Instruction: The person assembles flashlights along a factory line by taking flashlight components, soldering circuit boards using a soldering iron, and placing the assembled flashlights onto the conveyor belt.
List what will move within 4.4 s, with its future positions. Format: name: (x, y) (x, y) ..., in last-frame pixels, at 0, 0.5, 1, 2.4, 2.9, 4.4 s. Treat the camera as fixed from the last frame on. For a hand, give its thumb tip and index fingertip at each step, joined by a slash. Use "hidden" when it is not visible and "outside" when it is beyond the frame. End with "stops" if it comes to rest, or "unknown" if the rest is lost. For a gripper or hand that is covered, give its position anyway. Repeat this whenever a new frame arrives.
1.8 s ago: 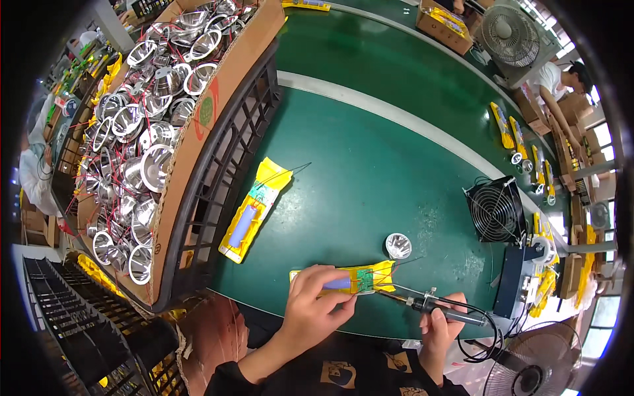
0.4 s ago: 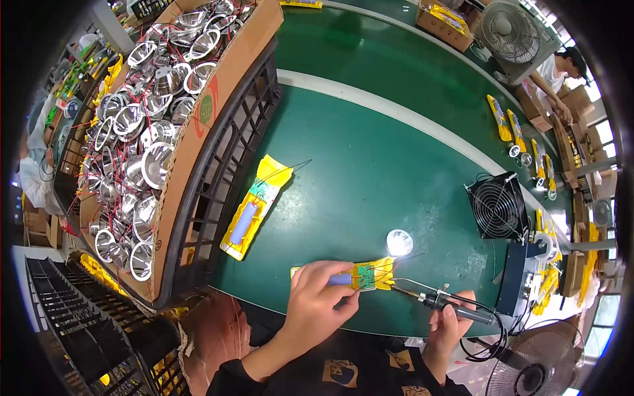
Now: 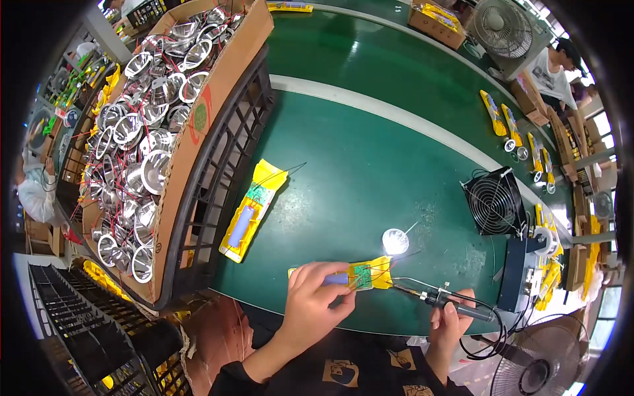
soldering iron with solder feeder: (451, 305) (450, 305) (436, 309) (449, 305) (452, 305) (436, 310)
right hand: (449, 302)/(454, 298) (448, 303)/(453, 299) (424, 305)/(432, 301) (453, 304)/(456, 300) (451, 302)/(454, 301) (424, 308)/(433, 303)

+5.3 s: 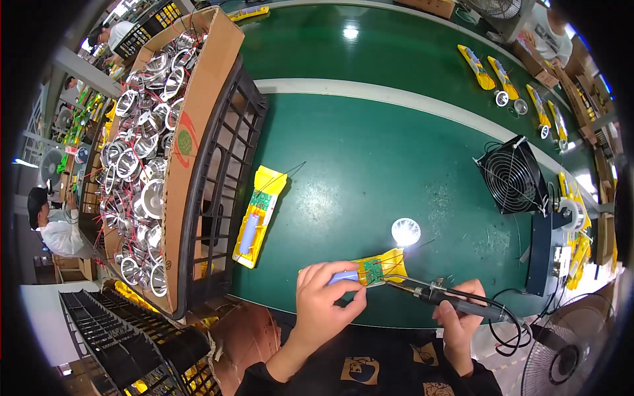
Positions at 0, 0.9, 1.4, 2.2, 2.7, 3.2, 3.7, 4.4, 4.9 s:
soldering iron with solder feeder: (458, 303) (456, 302) (455, 302) (462, 301) (462, 301) (470, 298) (481, 299) (476, 278) (482, 284)
yellow flashlight assembly with reflector: (359, 272) (357, 272) (357, 272) (357, 272) (356, 272) (354, 271) (342, 252) (288, 44) (283, 44)
yellow flashlight assembly with reflector: (477, 67) (477, 67) (477, 67) (477, 67) (477, 67) (477, 67) (477, 67) (477, 67) (488, 58)
right hand: (444, 301)/(453, 296) (441, 300)/(451, 294) (442, 300)/(451, 294) (449, 300)/(460, 293) (450, 300)/(460, 294) (467, 296)/(473, 293) (482, 301)/(484, 295) (480, 293)/(482, 293) (486, 290)/(488, 287)

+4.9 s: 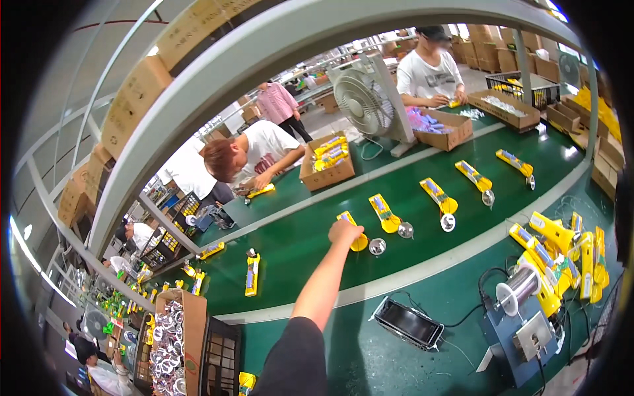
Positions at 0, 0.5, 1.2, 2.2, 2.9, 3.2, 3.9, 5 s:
yellow flashlight assembly with reflector: (352, 231) (306, 306) outside outside outside outside outside hidden
left hand: (364, 230)/(349, 230) (302, 317)/(301, 296) outside outside outside stops

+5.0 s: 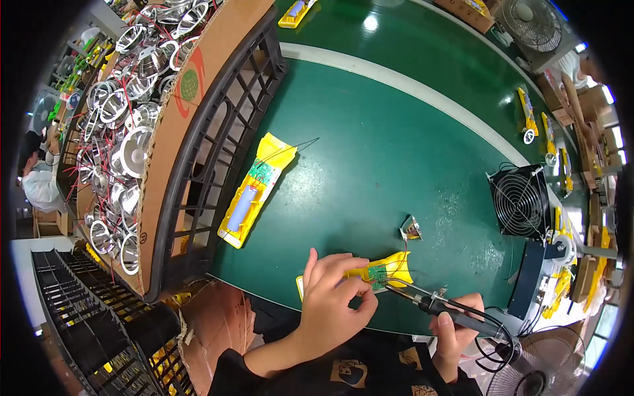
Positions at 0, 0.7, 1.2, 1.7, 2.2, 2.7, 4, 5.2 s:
soldering iron with solder feeder: (454, 315) (479, 313) (480, 317) (483, 324) (485, 329) (484, 321) (462, 313) (457, 309)
thin black wire: hidden hidden hidden (309, 331) (317, 335) (324, 339) (380, 290) (386, 282)
right hand: (440, 313)/(453, 306) (483, 313)/(484, 310) (483, 315)/(483, 314) (486, 323)/(484, 319) (488, 326)/(488, 324) (485, 321)/(487, 316) (459, 312)/(467, 307) (450, 307)/(457, 300)

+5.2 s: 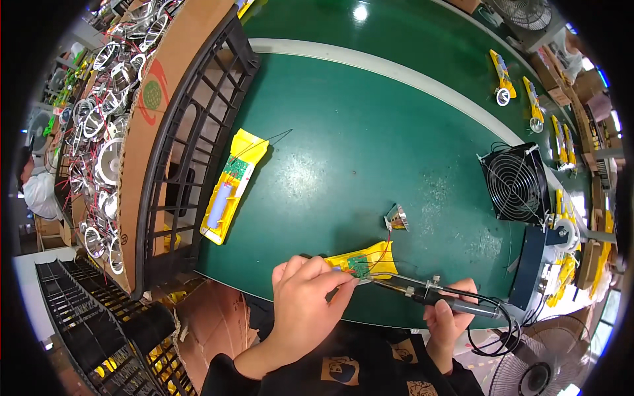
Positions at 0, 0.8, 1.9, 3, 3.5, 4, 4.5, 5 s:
soldering iron with solder feeder: (448, 302) (447, 300) (479, 300) (470, 304) (470, 300) (471, 296) (472, 292) (481, 296)
yellow flashlight assembly with reflector: (349, 265) (348, 267) (348, 268) (313, 63) (296, 10) stops
yellow flashlight assembly with reflector: (502, 74) (502, 74) (502, 74) (502, 74) (502, 74) (493, 64) (440, 120) (363, 264)
left hand: (349, 283)/(346, 280) (349, 285)/(346, 280) (347, 285)/(345, 281) (355, 78)/(336, 63) outside (481, 66)/(465, 49) (395, 106)/(427, 97) (343, 258)/(382, 237)
right hand: (439, 300)/(449, 292) (438, 298)/(446, 291) (480, 301)/(486, 296) (466, 303)/(467, 299) (467, 302)/(469, 300) (467, 293)/(471, 292) (471, 287)/(474, 284) (483, 291)/(484, 290)

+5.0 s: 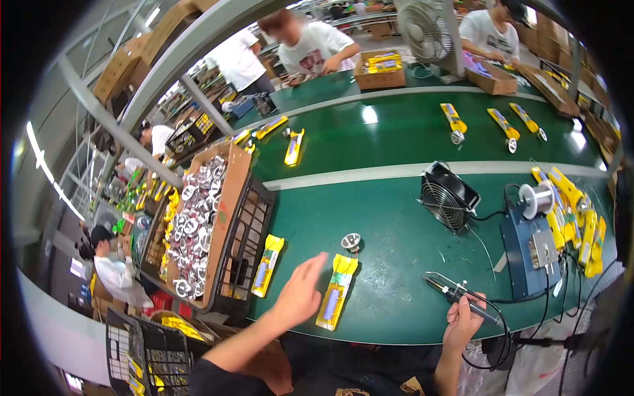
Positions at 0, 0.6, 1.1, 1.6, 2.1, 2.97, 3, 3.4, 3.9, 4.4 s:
soldering iron with solder feeder: (468, 302) (469, 304) (473, 308) (432, 310) (384, 306) (382, 306) (382, 306) (396, 306) (438, 321) (435, 323)
yellow flashlight assembly with reflector: (337, 291) (324, 296) (328, 298) (320, 299) (323, 299) (327, 300) (327, 300) (327, 301) (331, 302) (324, 304)
left hand: (326, 291)/(341, 270) (320, 314)/(324, 300) (326, 313)/(323, 310) (326, 311)/(319, 305) (328, 308)/(320, 305) (328, 308)/(320, 306) (328, 308)/(320, 306) (327, 308)/(320, 305) (328, 308)/(325, 304) (279, 326)/(277, 325)
right hand: (465, 297)/(469, 296) (473, 299)/(475, 299) (474, 302)/(478, 299) (429, 307)/(440, 306) (373, 303)/(395, 301) (371, 302)/(393, 301) (372, 302)/(392, 302) (390, 302)/(404, 301) (431, 317)/(443, 315) (423, 322)/(432, 319)

